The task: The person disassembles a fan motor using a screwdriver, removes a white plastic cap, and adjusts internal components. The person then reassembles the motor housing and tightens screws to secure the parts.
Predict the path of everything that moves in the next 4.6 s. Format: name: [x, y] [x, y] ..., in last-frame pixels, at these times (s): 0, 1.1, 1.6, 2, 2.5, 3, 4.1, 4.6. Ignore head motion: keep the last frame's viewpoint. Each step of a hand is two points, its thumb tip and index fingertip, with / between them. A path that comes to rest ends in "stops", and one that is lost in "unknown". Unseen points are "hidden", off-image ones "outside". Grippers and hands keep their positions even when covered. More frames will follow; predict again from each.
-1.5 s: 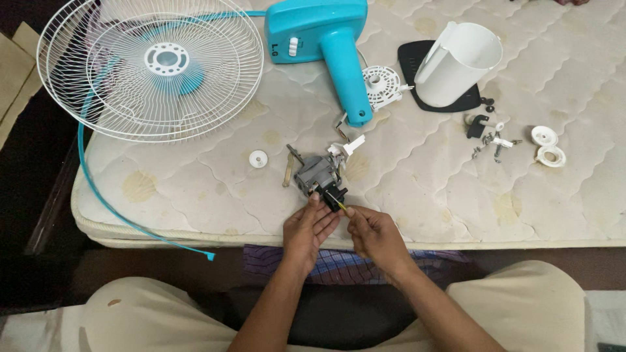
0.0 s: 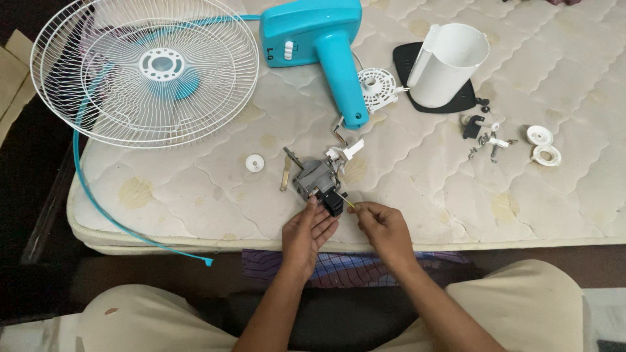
left hand: [312, 200]/[325, 208] [314, 200]/[325, 206] [314, 200]/[325, 207] [314, 200]/[325, 207] [315, 202]/[323, 206] [314, 202]/[322, 206] [316, 202]/[325, 207] [329, 205]/[333, 219]
right hand: [359, 210]/[349, 212] [353, 211]/[349, 205] [351, 214]/[350, 201] [355, 213]/[351, 213] [352, 212]/[342, 225] [351, 213]/[342, 223] [345, 222]/[341, 206] [347, 220]/[347, 204]

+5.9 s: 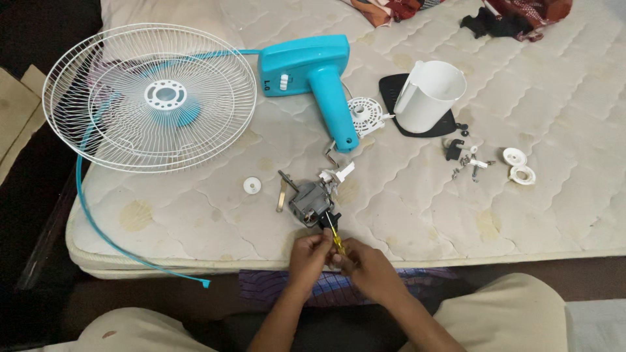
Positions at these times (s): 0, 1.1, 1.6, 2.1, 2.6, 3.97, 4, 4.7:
yellow-handled screwdriver: [336, 240] [339, 233] [340, 231] [339, 226] [337, 233] [346, 236] [346, 235] [340, 229]
left hand: [329, 230]/[338, 246] [329, 223]/[334, 239] [332, 227]/[333, 242] [331, 225]/[333, 241] [304, 215]/[322, 230] [322, 218]/[328, 232] stops
right hand: [334, 258]/[336, 252] [343, 250]/[340, 245] [346, 248]/[344, 232] [347, 236]/[345, 238] [348, 238]/[341, 241] [343, 241]/[346, 230] [343, 240]/[346, 230] [347, 235]/[344, 231]

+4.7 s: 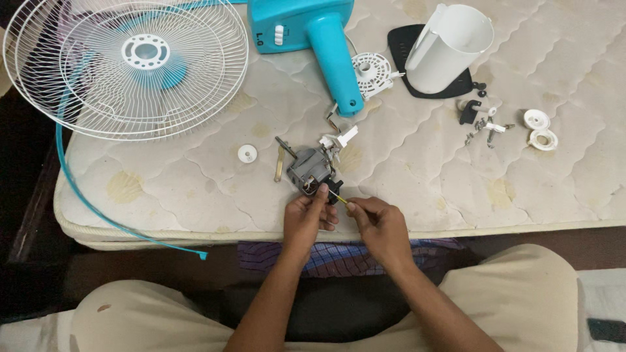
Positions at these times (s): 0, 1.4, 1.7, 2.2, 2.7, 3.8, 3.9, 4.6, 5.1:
left hand: [324, 187]/[331, 202] [321, 191]/[332, 204] [333, 195]/[335, 205] stops
right hand: [351, 207]/[348, 203] [349, 209]/[348, 195] [348, 210]/[349, 197] [352, 202]/[345, 202] [350, 210]/[347, 202] [347, 209]/[349, 197] [346, 210]/[349, 197] [348, 211]/[346, 228] [348, 212]/[345, 217]

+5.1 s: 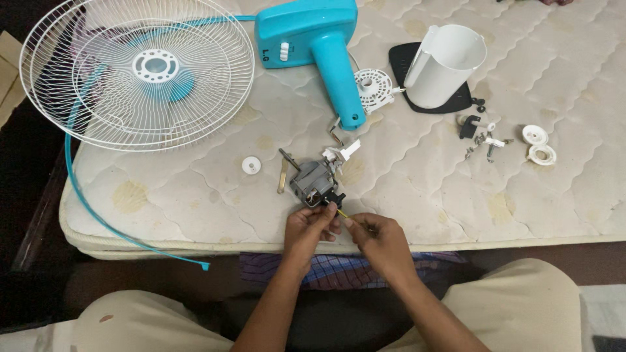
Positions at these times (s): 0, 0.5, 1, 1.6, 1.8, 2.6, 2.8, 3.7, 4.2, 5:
left hand: [333, 206]/[334, 214] [334, 206]/[336, 214] [334, 206]/[336, 213] [332, 204]/[335, 212] [328, 205]/[335, 211] [329, 206]/[336, 213] [308, 198]/[331, 211] [330, 208]/[337, 222] stops
right hand: [349, 222]/[347, 226] [349, 222]/[349, 224] [349, 222]/[347, 224] [348, 220]/[346, 218] [349, 218]/[349, 211] [349, 215]/[346, 211] [349, 215]/[344, 215] [347, 215]/[349, 207] stops

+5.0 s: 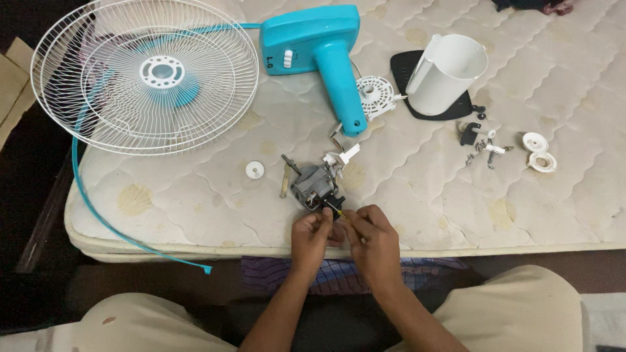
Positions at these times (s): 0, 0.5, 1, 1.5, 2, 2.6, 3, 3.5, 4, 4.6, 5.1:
left hand: [328, 210]/[336, 226] [338, 210]/[339, 218] [334, 206]/[334, 212] [333, 206]/[333, 214] [332, 205]/[334, 213] [335, 208]/[336, 214] [339, 213]/[336, 214] [339, 210]/[334, 218] [339, 211]/[340, 218] stops
right hand: [343, 223]/[344, 210] [348, 225]/[345, 211] [345, 229]/[350, 212] [350, 228]/[348, 221] [354, 225]/[350, 223] [350, 228]/[349, 211] [350, 226]/[352, 214] [355, 222]/[348, 225] [346, 228]/[347, 216] [353, 228]/[352, 229] [346, 237]/[347, 222]

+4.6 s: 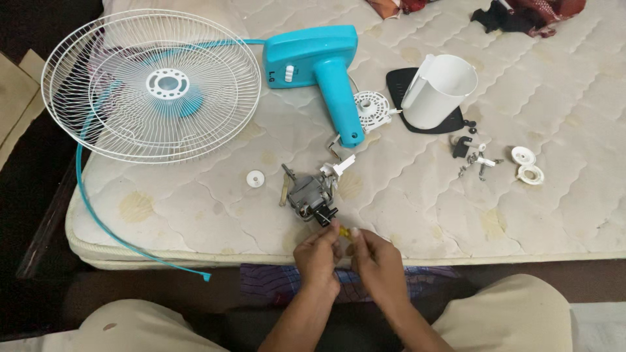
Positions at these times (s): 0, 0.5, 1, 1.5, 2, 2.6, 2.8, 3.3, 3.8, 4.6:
right hand: [352, 237]/[351, 237] [346, 245]/[346, 230] [353, 241]/[344, 250] [349, 246]/[346, 234] [346, 251]/[347, 235] [348, 255]/[349, 243] [345, 255]/[351, 242] [350, 256]/[348, 246] [353, 246]/[350, 240] [352, 245]/[348, 243]

